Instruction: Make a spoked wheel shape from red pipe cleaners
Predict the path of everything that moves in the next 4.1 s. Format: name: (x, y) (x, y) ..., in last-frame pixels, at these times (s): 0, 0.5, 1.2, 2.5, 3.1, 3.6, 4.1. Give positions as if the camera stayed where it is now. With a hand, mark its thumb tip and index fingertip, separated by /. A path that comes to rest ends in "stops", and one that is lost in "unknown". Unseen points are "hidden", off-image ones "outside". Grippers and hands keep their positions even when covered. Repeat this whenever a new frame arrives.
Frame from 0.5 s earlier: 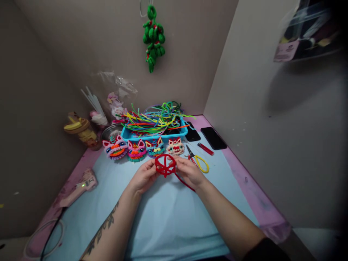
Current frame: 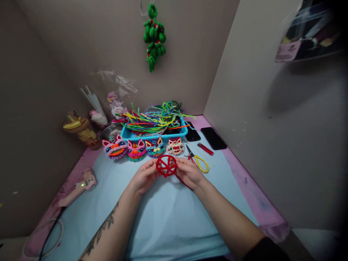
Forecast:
red pipe cleaner spoked wheel: (166, 165) (167, 171) (164, 174) (165, 166) (165, 163) (167, 165) (168, 159)
left hand: (158, 166)/(163, 162) (158, 171)/(155, 166) (158, 166)/(159, 163) (157, 166)/(158, 158) (156, 164)/(158, 158) (158, 164)/(160, 159) (158, 163)/(160, 159)
right hand: (175, 163)/(171, 160) (176, 169)/(176, 170) (173, 165)/(169, 168) (174, 167)/(174, 167) (174, 164)/(173, 164) stops

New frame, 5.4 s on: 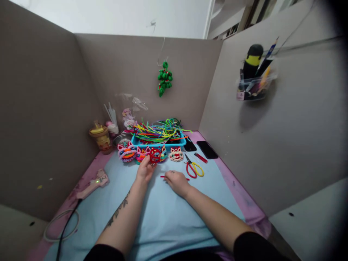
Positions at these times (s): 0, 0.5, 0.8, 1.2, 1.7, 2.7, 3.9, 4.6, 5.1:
red pipe cleaner spoked wheel: (154, 156) (154, 157) (152, 155) (154, 155) (151, 155) (157, 159) (155, 163) (157, 163) (165, 165)
long red pipe cleaner: hidden hidden hidden hidden hidden hidden (141, 120) (170, 150) (173, 166)
left hand: (151, 155)/(151, 155) (150, 157)/(149, 158) (149, 156)/(148, 156) (150, 155)/(150, 155) (147, 154)/(148, 155) (152, 158)/(153, 157) (150, 160)/(150, 160) (154, 159)/(151, 157) (162, 161)/(161, 159)
right hand: (167, 178)/(167, 179) (167, 176)/(167, 176) (166, 176)/(167, 176) (165, 176)/(166, 176) (167, 176)/(167, 177) (163, 154)/(161, 153) (134, 107)/(136, 110) (171, 151)/(168, 152) (172, 167)/(169, 167)

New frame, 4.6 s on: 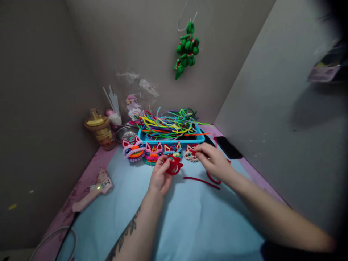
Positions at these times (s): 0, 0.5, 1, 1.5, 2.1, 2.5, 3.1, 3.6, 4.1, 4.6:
red pipe cleaner spoked wheel: (173, 166) (185, 169) (190, 166) (184, 164) (186, 165) (188, 167) (188, 168) stops
long red pipe cleaner: (195, 151) (195, 172) (198, 169) (196, 170) (193, 171) (193, 172) hidden hidden hidden hidden
left hand: (170, 160)/(165, 157) (181, 164)/(178, 161) (184, 169)/(184, 169) (183, 165)/(176, 166) (186, 167)/(179, 168) (189, 169)/(182, 169) (190, 171)/(181, 166) (189, 172)/(183, 164) (184, 178)/(187, 165) (184, 178)/(187, 164)
right hand: (196, 152)/(192, 154) (194, 173)/(191, 173) (199, 170)/(193, 170) (200, 171)/(193, 163) (196, 171)/(191, 169) (196, 170)/(191, 169) (196, 170)/(192, 170) (195, 170)/(192, 172) (194, 171)/(190, 173) (194, 172)/(192, 171)

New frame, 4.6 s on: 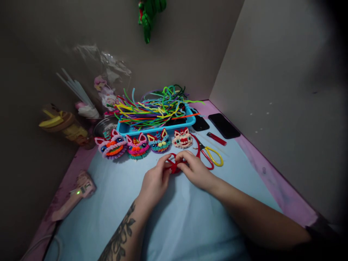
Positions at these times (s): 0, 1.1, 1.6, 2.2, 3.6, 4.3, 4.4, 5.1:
red pipe cleaner spoked wheel: (172, 163) (171, 160) (170, 160) (171, 164) (173, 164) (173, 165) (172, 164) (175, 171)
left hand: (168, 172)/(171, 156) (170, 167)/(167, 157) (172, 168)/(166, 156) (175, 168)/(170, 155) (177, 169)/(172, 163) (168, 161)/(168, 160) (165, 160)/(163, 158) (169, 165)/(166, 154)

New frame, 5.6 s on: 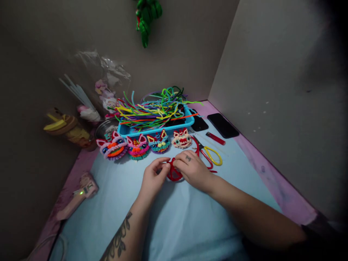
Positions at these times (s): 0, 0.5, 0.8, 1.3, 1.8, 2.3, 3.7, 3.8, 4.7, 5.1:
red pipe cleaner spoked wheel: (175, 170) (172, 164) (173, 164) (170, 161) (171, 160) (170, 159) (169, 159) (169, 159) (167, 159) (168, 162)
right hand: (176, 165)/(174, 168) (175, 165)/(174, 167) (176, 165)/(173, 165) (172, 171)/(174, 166) (172, 169)/(176, 167) (172, 167)/(173, 165) (174, 166)/(173, 165) (174, 165)/(173, 166) (177, 162)/(174, 164) (177, 163)/(175, 166)

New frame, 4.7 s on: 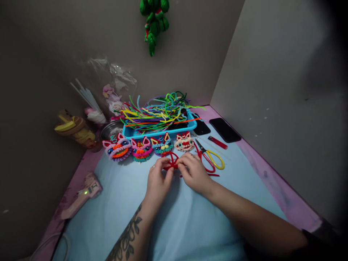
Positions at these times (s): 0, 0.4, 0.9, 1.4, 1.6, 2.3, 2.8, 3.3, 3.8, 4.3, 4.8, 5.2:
red pipe cleaner spoked wheel: (170, 161) (171, 164) (173, 159) (168, 158) (168, 157) (172, 161) (173, 162) (165, 159) (160, 157) (164, 159) (162, 157) (161, 157)
long red pipe cleaner: hidden hidden (196, 146) (197, 151) (196, 149) (196, 148) (196, 149) (183, 157) (181, 156) (196, 146) (183, 149) (186, 152)
left hand: (171, 168)/(169, 161) (174, 171)/(172, 162) (174, 170)/(171, 161) (171, 166)/(169, 159) (172, 166)/(170, 161) (175, 167)/(171, 160) (173, 166)/(170, 161) (163, 160)/(159, 158) (155, 157)/(152, 155) (160, 160)/(157, 157) (155, 159)/(154, 155) (155, 158)/(153, 155)
right hand: (180, 164)/(177, 167) (180, 166)/(178, 168) (185, 160)/(183, 163) (178, 164)/(177, 166) (179, 164)/(178, 166) (178, 163)/(178, 165) (179, 163)/(178, 167) (184, 159)/(180, 152) (187, 158)/(183, 154) (200, 147)/(195, 145) (187, 152)/(185, 154) (192, 150)/(190, 152)

